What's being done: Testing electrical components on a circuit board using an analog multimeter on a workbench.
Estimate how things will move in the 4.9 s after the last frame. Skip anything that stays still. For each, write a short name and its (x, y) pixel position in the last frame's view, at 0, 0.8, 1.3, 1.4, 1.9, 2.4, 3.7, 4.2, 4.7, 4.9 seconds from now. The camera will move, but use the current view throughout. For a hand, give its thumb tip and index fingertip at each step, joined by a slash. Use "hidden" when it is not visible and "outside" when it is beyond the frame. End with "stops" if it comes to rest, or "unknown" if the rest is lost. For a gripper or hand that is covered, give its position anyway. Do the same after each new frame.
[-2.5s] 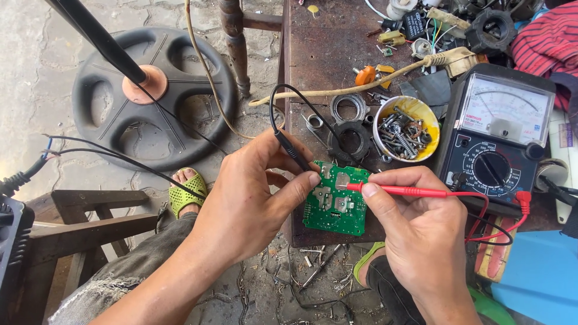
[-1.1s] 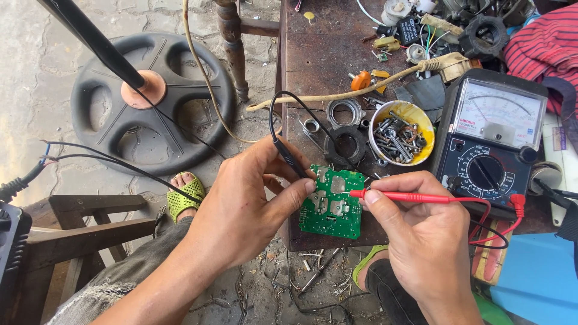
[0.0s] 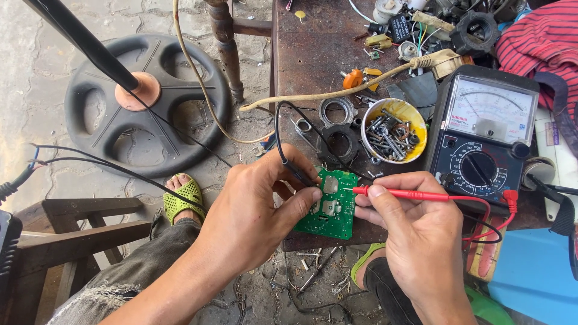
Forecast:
green circuit board: (327, 205) (327, 205) (327, 205) (327, 205) (327, 205) (327, 205) (314, 213) stops
red multimeter probe: (401, 194) (406, 201) (415, 196) (415, 197) (394, 188) (382, 185) (389, 198) (382, 195) (385, 195) (391, 194)
black multimeter probe: (301, 174) (309, 185) (276, 148) (274, 146) (263, 142) (264, 147) (261, 139) (269, 161) stops
left hand: (318, 193)/(314, 183) (326, 205)/(321, 193) (306, 166)/(299, 158) (303, 165)/(296, 157) (289, 156)/(280, 153) (291, 162)/(282, 159) (287, 150)/(285, 147) (298, 178)/(292, 175) (301, 179)/(298, 174) (302, 175)/(296, 171)
right hand: (374, 185)/(378, 186) (379, 195)/(381, 199) (391, 190)/(391, 187) (389, 193)/(390, 186) (364, 185)/(369, 180) (353, 182)/(358, 179) (364, 196)/(363, 198) (357, 194)/(356, 195) (361, 195)/(363, 196) (368, 189)/(364, 192)

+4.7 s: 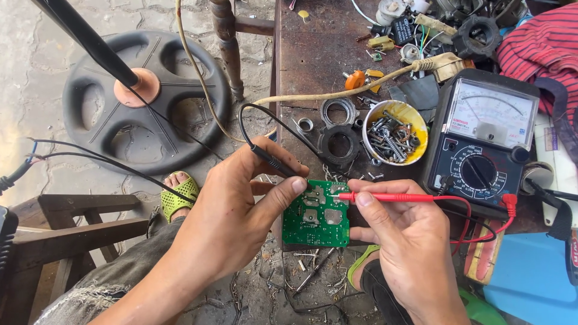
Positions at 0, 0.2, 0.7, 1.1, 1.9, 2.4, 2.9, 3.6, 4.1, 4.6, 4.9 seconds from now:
red multimeter probe: (386, 197) (392, 195) (392, 193) (385, 189) (384, 188) (380, 192) (379, 193) (394, 192) (398, 208) stops
black multimeter probe: (275, 162) (274, 160) (289, 166) (304, 169) (307, 177) (305, 179) (304, 179) (310, 180) (303, 195) (306, 199) (309, 200)
left hand: (303, 179)/(300, 174) (304, 175)/(298, 171) (311, 180)/(308, 172) (324, 185)/(322, 177) (326, 190)/(319, 182) (327, 192)/(322, 183) (326, 191)/(320, 182) (329, 193)/(324, 183) (320, 205)/(317, 197) (324, 206)/(322, 195) (325, 207)/(322, 197)
right hand: (362, 196)/(364, 197) (369, 190)/(365, 194) (369, 190)/(366, 187) (363, 185)/(363, 182) (359, 186)/(361, 182) (358, 187)/(356, 188) (358, 187)/(355, 189) (374, 186)/(370, 186) (377, 203)/(373, 204) stops

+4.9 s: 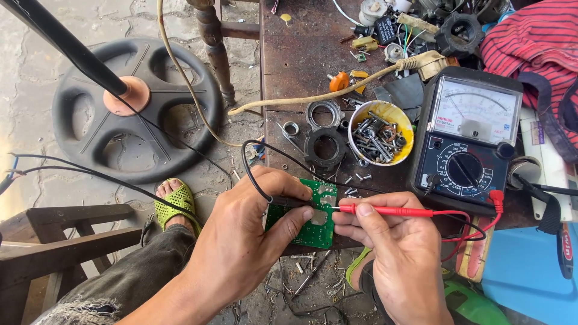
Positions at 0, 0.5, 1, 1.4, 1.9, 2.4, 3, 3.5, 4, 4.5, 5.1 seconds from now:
red multimeter probe: (385, 210) (383, 211) (379, 212) (380, 210) (377, 210) (366, 209) stops
black multimeter probe: (293, 202) (292, 203) (287, 204) (290, 203) (248, 180) (239, 184) (252, 192) (253, 191) (266, 197) stops
left hand: (309, 209)/(305, 199) (308, 208)/(306, 200) (309, 211)/(305, 201) (311, 210)/(309, 199) (277, 193)/(276, 189) (267, 200)/(264, 192) (275, 207)/(269, 201) (278, 206)/(272, 197) (290, 210)/(283, 204) stops
right hand: (365, 206)/(362, 205) (362, 205)/(359, 205) (359, 206)/(358, 208) (358, 205)/(359, 208) (352, 208)/(353, 201) (341, 207)/(342, 202) (341, 208)/(342, 211) stops

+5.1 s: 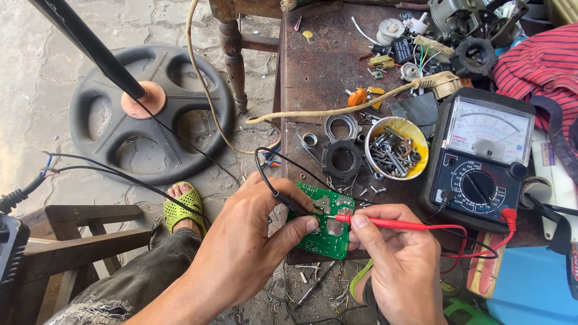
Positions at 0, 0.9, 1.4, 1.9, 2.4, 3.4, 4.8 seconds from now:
green circuit board: (322, 221) (322, 221) (322, 221) (322, 221) (322, 221) (322, 221) (380, 195)
red multimeter probe: (381, 222) (385, 220) (414, 193) (413, 201) (469, 213) (430, 173) (442, 195)
black multimeter probe: (293, 204) (286, 195) (263, 153) (222, 217) (244, 228) (373, 172) hidden
left hand: (315, 219)/(305, 214) (314, 212)/(307, 201) (292, 164)/(283, 167) (250, 212)/(245, 210) (281, 229)/(277, 190) (322, 160)/(307, 159) (387, 259)/(395, 255)
right hand: (358, 218)/(358, 218) (362, 215)/(360, 217) (390, 188)/(387, 188) (387, 193)/(384, 195) (448, 203)/(440, 203) (408, 161)/(401, 160) (420, 193)/(411, 177)

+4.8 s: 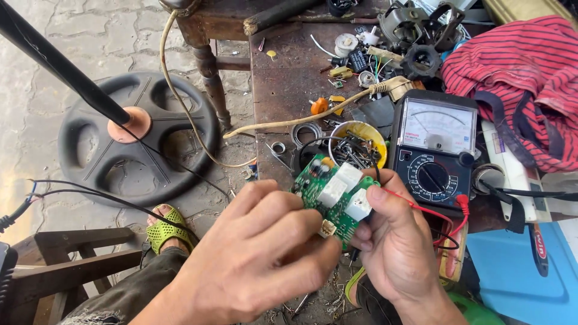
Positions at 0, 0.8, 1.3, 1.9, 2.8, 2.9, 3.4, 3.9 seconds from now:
green circuit board: (334, 199) (320, 179) (316, 179) (310, 180) (313, 195) stops
red multimeter probe: (394, 194) (379, 183) (373, 182) (368, 184) (373, 188) stops
black multimeter probe: hidden (346, 237) (339, 236) (334, 237) (342, 245) stops
left hand: (320, 253)/(333, 249) (323, 208)/(310, 180) (320, 209)/(308, 178) (312, 208)/(305, 180) (285, 176)/(289, 186) (285, 177)/(288, 186) (287, 180)/(291, 187) (284, 182)/(287, 187)
right hand: (374, 194)/(368, 180) (353, 193)/(356, 165) (349, 196)/(352, 166) (342, 197)/(343, 167) stops

